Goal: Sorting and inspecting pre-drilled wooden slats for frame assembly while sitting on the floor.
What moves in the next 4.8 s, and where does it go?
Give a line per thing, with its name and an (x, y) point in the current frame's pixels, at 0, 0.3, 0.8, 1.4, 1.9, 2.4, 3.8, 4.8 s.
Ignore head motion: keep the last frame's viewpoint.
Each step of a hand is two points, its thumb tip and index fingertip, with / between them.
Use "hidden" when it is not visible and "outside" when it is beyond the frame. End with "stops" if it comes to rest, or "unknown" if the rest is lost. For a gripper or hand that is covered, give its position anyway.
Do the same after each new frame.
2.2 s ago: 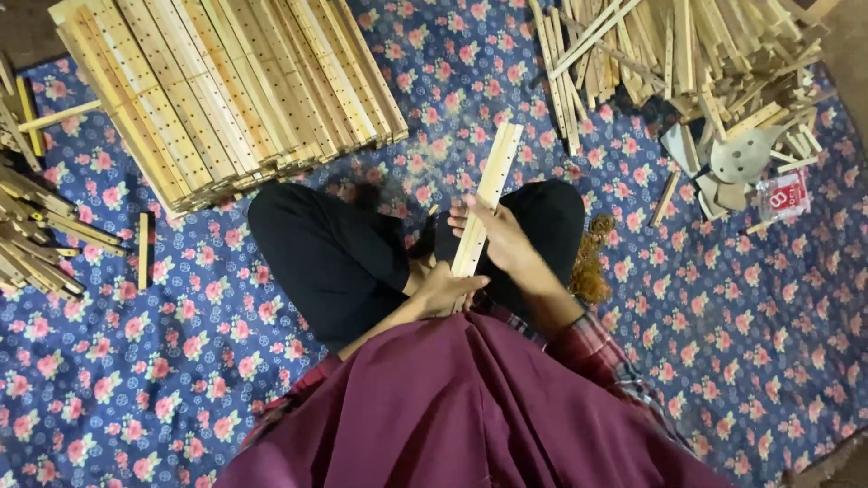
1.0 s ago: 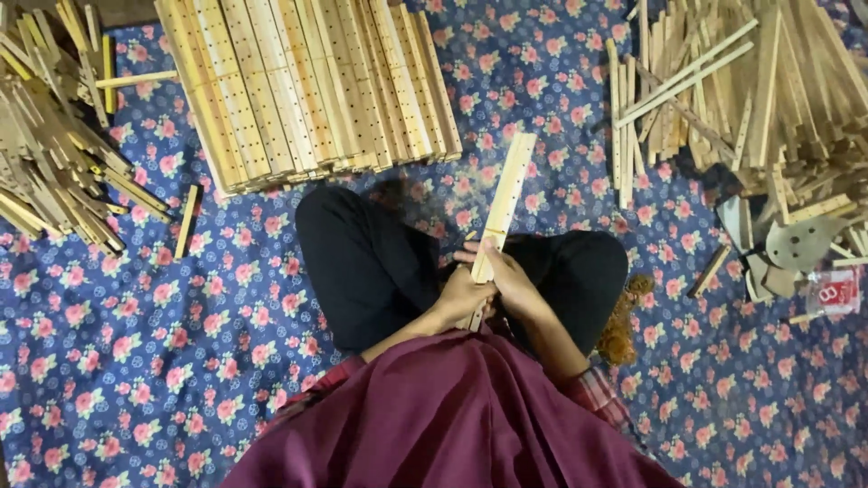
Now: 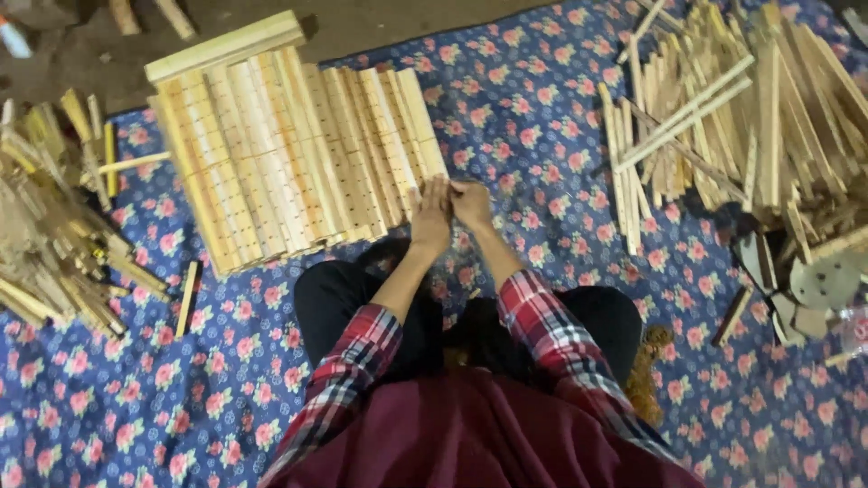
bundle of drilled wooden slats: hidden hidden (619, 179) (538, 263) (528, 268) (539, 271) (513, 247) (508, 229)
heap of loose wooden slats: (780, 108) (780, 108) (780, 108) (780, 108) (787, 90) (752, 105) (634, 159) (634, 159)
left hand: (441, 216)/(446, 184) (461, 224)/(457, 187) (538, 259)/(540, 246) (560, 259)/(554, 263) (542, 273)/(542, 276) (552, 275)/(553, 275) (523, 244)/(525, 244) (513, 236)/(516, 220)
right hand: (449, 193)/(443, 182) (563, 200)/(562, 194) (620, 230)/(626, 225) (734, 168)/(743, 171) (740, 141)/(818, 135) (708, 181)/(772, 151) (576, 235)/(582, 234) (509, 313)/(514, 298)

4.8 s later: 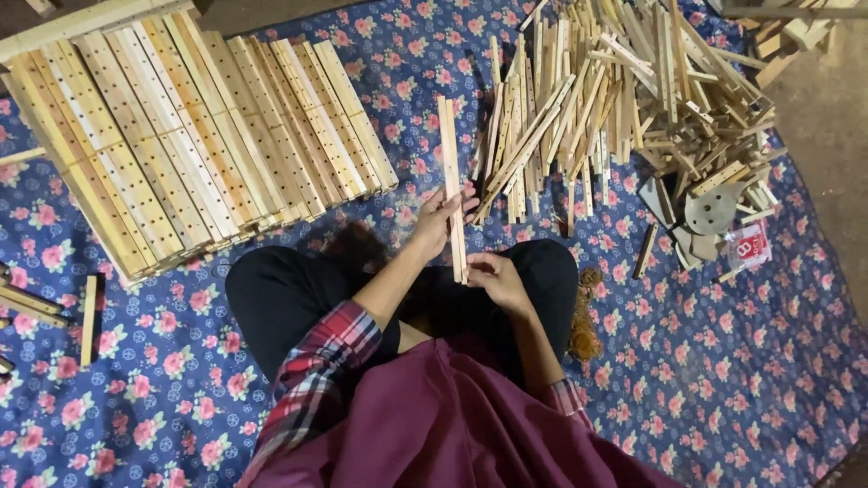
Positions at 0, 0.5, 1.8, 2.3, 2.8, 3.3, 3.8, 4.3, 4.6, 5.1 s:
bundle of drilled wooden slats: (453, 190) (454, 193) (454, 198) (461, 201) (443, 220) (442, 210) (446, 201) (452, 200) (449, 201) (443, 195)
left hand: (459, 194)/(459, 180) (459, 201)/(461, 193) (458, 196)/(463, 185) (467, 208)/(464, 195) (451, 205)/(448, 207) (442, 201)/(440, 205) (441, 180)/(447, 192) (447, 186)/(445, 196) (445, 195)/(441, 198) (436, 191)/(440, 191)
right hand: (465, 271)/(467, 258) (458, 260)/(458, 247) (464, 271)/(469, 264) (455, 263)/(450, 259) (484, 170)/(503, 176) (490, 173)/(511, 170) (503, 196)/(507, 189) (445, 232)/(454, 224) (447, 224)/(458, 213) (498, 184)/(501, 188)

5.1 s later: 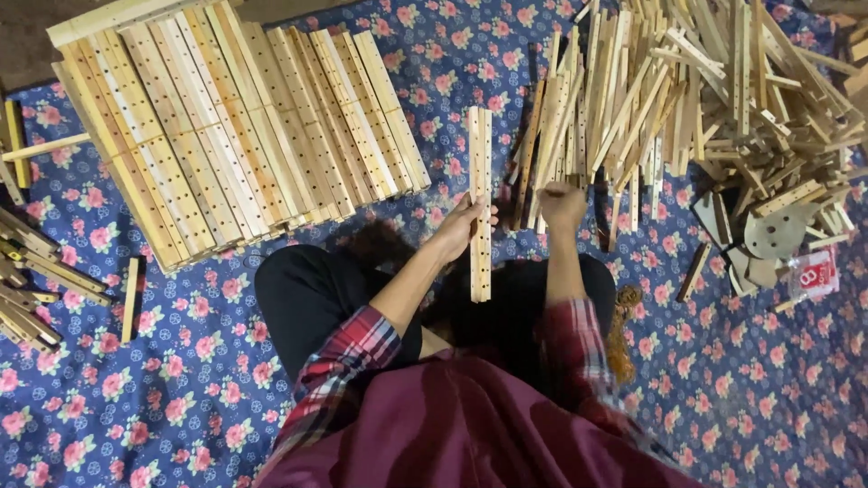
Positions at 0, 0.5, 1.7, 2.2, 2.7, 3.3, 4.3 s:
bundle of drilled wooden slats: (480, 203) (475, 201) (478, 211) (504, 254) (514, 301) (525, 326) (517, 261)
left hand: (474, 200)/(477, 198) (476, 192)/(481, 190) (479, 212)/(474, 200) (493, 255)/(491, 239) (527, 314)/(520, 293) (536, 343)/(521, 327) (535, 281)/(526, 272)
right hand: (539, 194)/(542, 198) (488, 270)/(491, 256) (535, 238)/(535, 229) (518, 347)/(523, 330) (547, 257)/(574, 211) (533, 233)/(547, 206) (638, 289)/(641, 288)

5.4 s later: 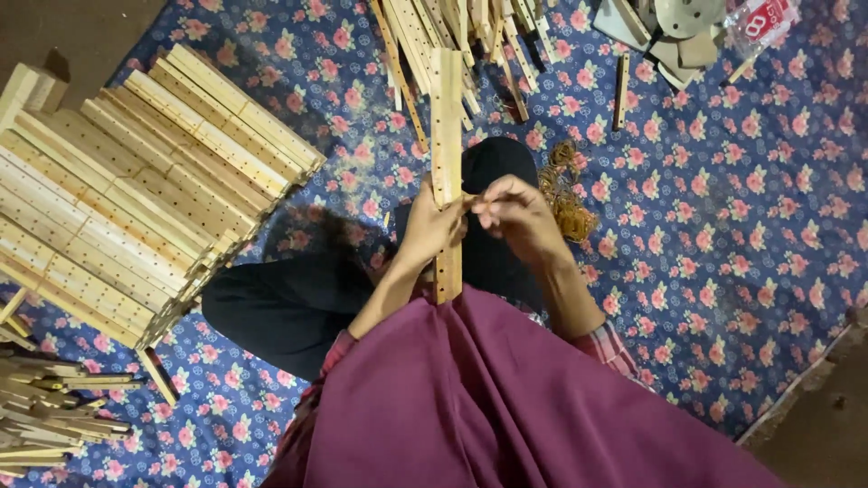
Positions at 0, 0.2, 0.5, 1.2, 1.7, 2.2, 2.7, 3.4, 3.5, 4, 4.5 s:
bundle of drilled wooden slats: (446, 176) (444, 180) (449, 219) (442, 223) (440, 296) (470, 269) (435, 256) (415, 193) (408, 186) (416, 192) (423, 184)
rubber band: (469, 201) (485, 184) (514, 155) (488, 136) (508, 206) hidden hidden hidden (413, 103) hidden hidden
left hand: (471, 197)/(454, 183) (455, 212)/(435, 189) (448, 249)/(439, 221) (452, 246)/(431, 228) (441, 298)/(424, 273) (466, 294)/(450, 264) (449, 261)/(444, 248) (440, 242)/(449, 246) (438, 234)/(446, 237) (435, 231)/(439, 239) (442, 241)/(443, 240)
right hand: (491, 204)/(491, 195) (493, 185)/(513, 177) (494, 178)/(508, 139) (505, 162)/(515, 127) (474, 221)/(491, 184) (524, 152)/(467, 130) (423, 142)/(410, 146) (415, 129)/(414, 136) (406, 131)/(397, 139) (436, 58)/(403, 74) (439, 81)/(423, 101)

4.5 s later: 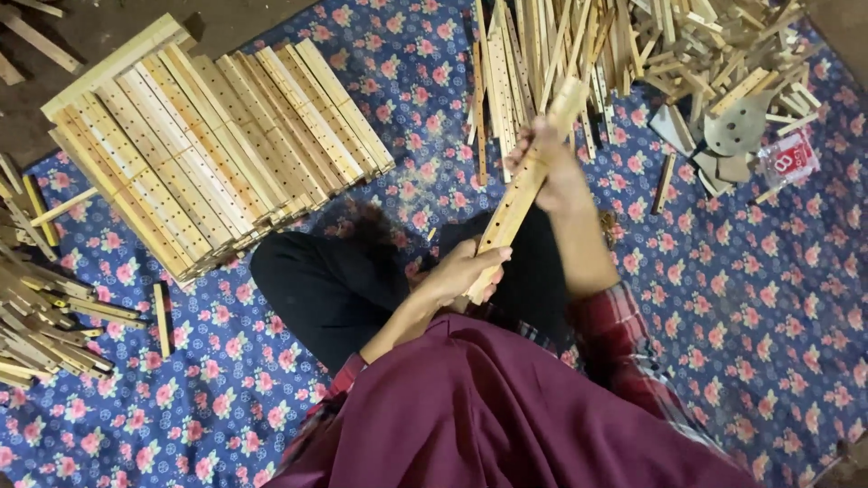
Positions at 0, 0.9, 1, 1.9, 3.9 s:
bundle of drilled wooden slats: (525, 190) (522, 189) (522, 190) (385, 142) (354, 85)
left hand: (508, 253)/(502, 256) (510, 247)/(506, 249) (508, 250)/(504, 251) (418, 220)/(400, 197) (473, 189)/(474, 187)
right hand: (544, 121)/(521, 134) (505, 161)/(500, 169) (504, 165)/(500, 172) (402, 181)/(399, 165) (492, 203)/(491, 201)

